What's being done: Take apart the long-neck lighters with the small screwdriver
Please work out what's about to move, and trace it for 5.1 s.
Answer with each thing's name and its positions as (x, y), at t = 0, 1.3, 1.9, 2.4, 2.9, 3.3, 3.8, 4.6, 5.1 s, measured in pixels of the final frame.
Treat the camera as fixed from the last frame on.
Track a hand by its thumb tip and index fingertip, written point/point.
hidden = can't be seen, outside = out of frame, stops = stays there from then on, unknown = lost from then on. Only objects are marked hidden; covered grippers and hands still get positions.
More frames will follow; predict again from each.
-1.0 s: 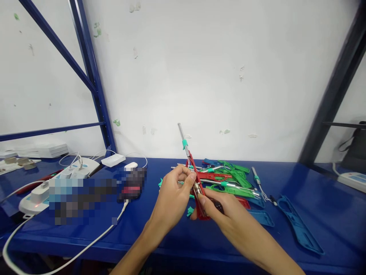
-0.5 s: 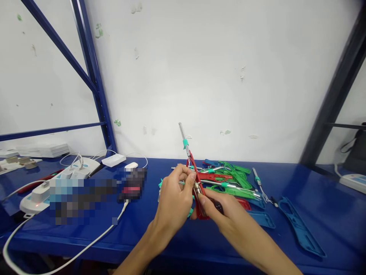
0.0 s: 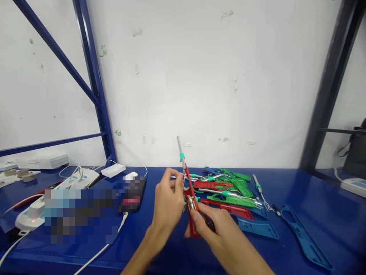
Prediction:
red lighter shell half: (192, 206) (201, 198) (244, 194) stops
metal lighter neck with green collar: (182, 156) (181, 158) (219, 176) (211, 177) stops
clear fuel tank: (193, 209) (203, 198) (183, 192) (185, 193) (189, 197) (196, 200) (209, 194) (209, 198) (206, 201)
left hand: (186, 174)/(183, 184) (189, 182)/(190, 189) (180, 178)/(180, 182) (182, 179)/(182, 183) (186, 182)/(186, 186) (192, 184)/(193, 188) (203, 188)/(204, 188) (201, 191)/(207, 198) (201, 189)/(202, 201)
right hand: (189, 209)/(184, 228) (201, 191)/(191, 203) (242, 189)/(248, 204) (271, 169)/(270, 183) unknown

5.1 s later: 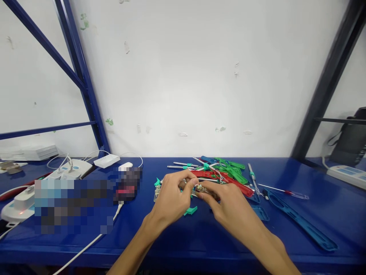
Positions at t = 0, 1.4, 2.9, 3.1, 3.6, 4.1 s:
red lighter shell half: (234, 183) (234, 183) (235, 172) (229, 179) (231, 178) (236, 168)
metal lighter neck with green collar: (206, 166) (206, 166) (198, 164) (188, 176) (188, 177) (183, 171)
left hand: (196, 178)/(197, 189) (172, 175)/(178, 174) (188, 178)/(194, 163) (190, 182)/(194, 173) (190, 179)/(194, 178) (185, 172)/(189, 170)
right hand: (201, 191)/(198, 199) (198, 192)/(203, 203) (232, 175)/(230, 168) (228, 182)/(224, 172) (232, 182)/(224, 168) (238, 171)/(235, 161)

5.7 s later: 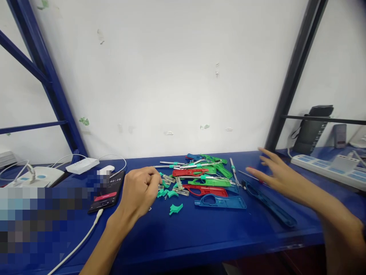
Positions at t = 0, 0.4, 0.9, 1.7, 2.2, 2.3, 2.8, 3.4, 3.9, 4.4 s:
blue lighter shell half: (222, 202) (222, 202) (222, 202) (223, 204) (215, 198) (212, 197) (203, 186) (169, 180) (155, 192) (161, 186)
left hand: (154, 176)/(148, 195) (159, 169)/(161, 182) (159, 170)/(158, 164) (165, 175)/(170, 180) (178, 182)/(180, 186) (183, 184)/(180, 188) (178, 172)/(173, 182) (159, 156)/(159, 162) (160, 162)/(160, 166) (171, 170)/(175, 162)
right hand: (248, 168)/(253, 157) (226, 185)/(227, 186) (231, 187)/(231, 185) (232, 211)/(232, 204) (215, 204)/(223, 202) (211, 203)/(220, 202) (208, 187)/(218, 199) (214, 170)/(215, 186) (264, 182)/(266, 181) (239, 175)/(242, 176)

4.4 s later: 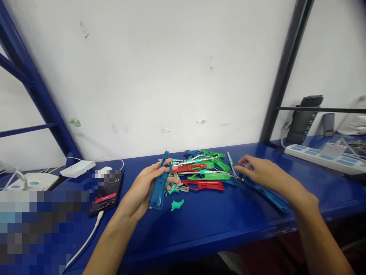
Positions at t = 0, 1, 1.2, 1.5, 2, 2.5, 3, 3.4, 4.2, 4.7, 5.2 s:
blue lighter shell half: (160, 185) (177, 197) (186, 207) (188, 209) (190, 218) (191, 215) (193, 214) (189, 187) (177, 174) (178, 170) (172, 169)
metal lighter neck with green collar: (202, 173) (202, 173) (202, 173) (202, 173) (203, 175) (203, 177) (206, 166) (226, 141) (201, 152) (193, 152) (186, 154)
left hand: (169, 168)/(172, 160) (179, 191)/(174, 207) (193, 205)/(182, 220) (197, 209)/(186, 224) (202, 229)/(192, 220) (200, 232)/(194, 219) (201, 229)/(195, 215) (196, 199)/(188, 185) (183, 176)/(184, 164) (181, 171)/(181, 161) (177, 168)/(173, 153)
right hand: (235, 168)/(238, 168) (227, 168)/(227, 167) (221, 170)/(222, 169) (208, 174)/(207, 170) (210, 171)/(211, 173) (210, 171)/(209, 174) (213, 164)/(212, 167) (229, 145)/(228, 145) (203, 159)/(198, 161) (199, 163)/(193, 159) (200, 166)/(191, 155)

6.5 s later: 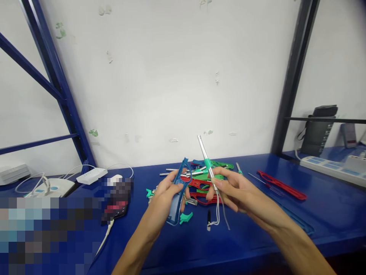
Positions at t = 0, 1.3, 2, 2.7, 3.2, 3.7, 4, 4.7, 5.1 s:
blue lighter shell half: (178, 194) (215, 219) stops
blue lighter shell half: (293, 218) (293, 218) (302, 218) (209, 187) (215, 190) (203, 190) (193, 186) (197, 200) (204, 212)
metal lighter neck with green collar: (208, 163) (297, 134) (344, 121) (220, 158) (216, 160) (201, 168) (199, 171) (207, 166) (209, 162)
left hand: (186, 181)/(186, 171) (296, 244)/(290, 230) (279, 228)/(291, 245) (186, 211)/(203, 205) (203, 216)/(218, 213) (210, 193)/(203, 212) (202, 185)/(183, 186) (205, 189)/(204, 190) (209, 194)/(212, 190)
right hand: (212, 178)/(207, 180) (294, 147)/(291, 147) (336, 139)/(328, 139) (221, 168)/(221, 178) (214, 169)/(215, 176) (202, 183)/(202, 189) (201, 184)/(202, 193) (213, 175)/(213, 193) (213, 173)/(201, 173)

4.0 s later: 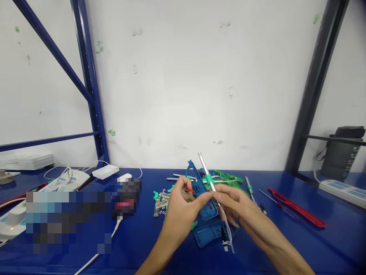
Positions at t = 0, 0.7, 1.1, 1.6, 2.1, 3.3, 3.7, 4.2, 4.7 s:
blue lighter shell half: (202, 192) (204, 207) (210, 220) (212, 222) (203, 213) (211, 208) (213, 212) (211, 238) (211, 248)
metal lighter neck with green collar: (209, 179) (218, 174) (219, 171) (225, 171) (225, 170) (242, 169) (241, 168) (228, 173) (215, 173)
left hand: (211, 192)/(192, 191) (214, 197)/(211, 198) (217, 202)/(219, 199) (222, 204)/(217, 189) (217, 200)/(211, 191) (217, 205)/(224, 185) (223, 204)/(231, 195) (228, 198)/(226, 211) (223, 195)/(226, 201)
right hand: (210, 191)/(210, 201) (223, 184)/(222, 201) (223, 182)/(211, 180) (223, 181)/(214, 177) (225, 182)/(215, 178) (231, 178)/(226, 181) (230, 179)/(227, 181) (217, 190)/(221, 189) (220, 182)/(214, 186)

